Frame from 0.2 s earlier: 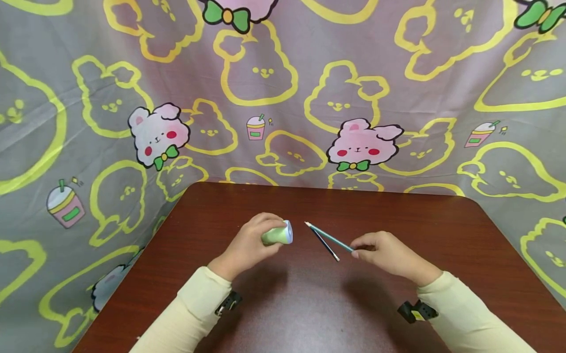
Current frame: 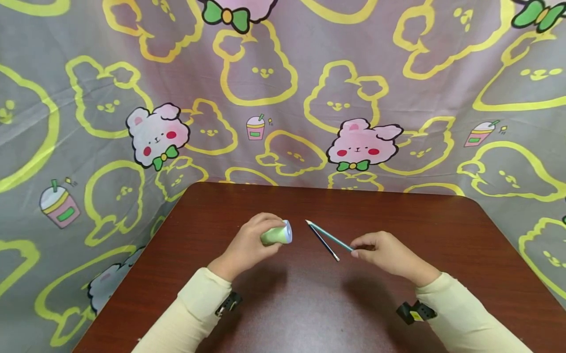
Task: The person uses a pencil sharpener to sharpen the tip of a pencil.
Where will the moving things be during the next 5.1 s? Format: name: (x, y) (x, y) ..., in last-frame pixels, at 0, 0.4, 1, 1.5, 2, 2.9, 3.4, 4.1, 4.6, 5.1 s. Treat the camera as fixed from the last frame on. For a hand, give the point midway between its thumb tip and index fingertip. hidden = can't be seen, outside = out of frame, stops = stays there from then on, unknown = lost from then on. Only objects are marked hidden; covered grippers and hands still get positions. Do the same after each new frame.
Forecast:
light blue pencil: (332, 236) (335, 233) (340, 230) (342, 229) (343, 229) (342, 229) (338, 232) stops

